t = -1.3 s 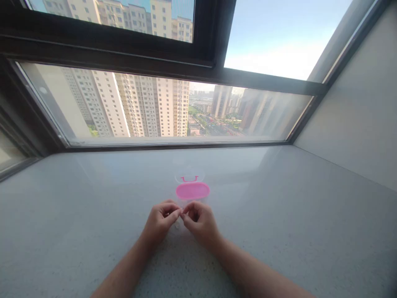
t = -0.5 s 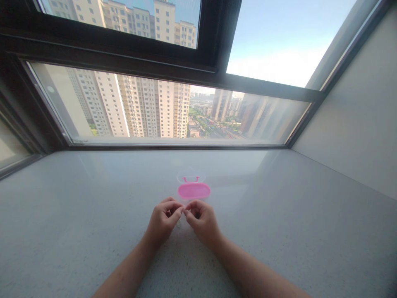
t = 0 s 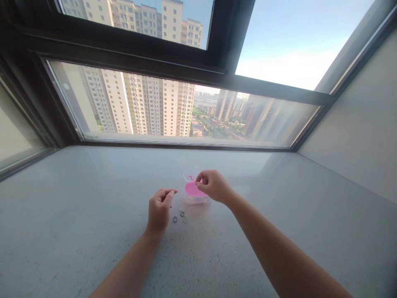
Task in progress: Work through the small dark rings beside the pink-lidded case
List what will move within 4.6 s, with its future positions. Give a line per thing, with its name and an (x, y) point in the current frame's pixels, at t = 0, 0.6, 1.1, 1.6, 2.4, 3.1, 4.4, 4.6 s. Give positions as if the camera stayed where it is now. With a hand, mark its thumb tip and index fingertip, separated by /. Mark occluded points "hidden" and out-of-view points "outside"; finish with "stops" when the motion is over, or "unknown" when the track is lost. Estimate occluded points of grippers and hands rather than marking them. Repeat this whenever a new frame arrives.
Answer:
small dark ring: (197, 183) (188, 186) hidden hidden (191, 187) stops
small gold-toned ring: hidden hidden hidden (186, 215) (189, 218) (190, 215) (223, 191) (203, 200)
left hand: (173, 192)/(177, 191) (173, 193)/(178, 193) (182, 202)/(185, 192) (183, 205)/(186, 203) (181, 206)/(185, 198) (180, 202)/(183, 195) (179, 195)/(181, 192) (178, 194)/(181, 193)
right hand: (200, 184)/(199, 186) (192, 187)/(190, 190) (194, 203)/(192, 205) (190, 220)/(185, 220) (193, 219)/(191, 220) (192, 216)/(188, 216) (228, 190)/(225, 190) (204, 202)/(203, 200)

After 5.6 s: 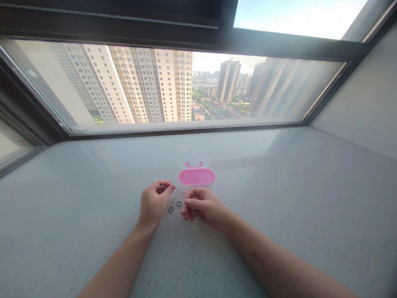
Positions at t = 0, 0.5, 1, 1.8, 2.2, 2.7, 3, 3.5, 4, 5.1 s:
left hand: (174, 186)/(172, 186) (173, 185)/(174, 189) (175, 187)/(175, 192) stops
right hand: (186, 201)/(187, 203) (181, 203)/(180, 205) (183, 196)/(180, 204) (182, 197)/(181, 201) (183, 195)/(182, 201) (180, 200)/(182, 205) stops

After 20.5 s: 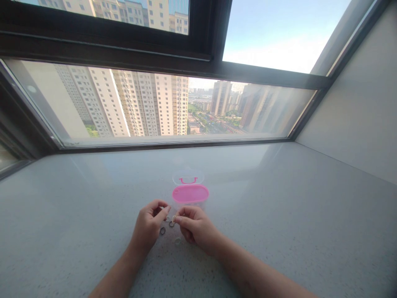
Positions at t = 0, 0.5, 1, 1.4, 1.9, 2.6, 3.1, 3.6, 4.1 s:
small silvery ring: (167, 209) (163, 207) (160, 208) (160, 207) (164, 206) stops

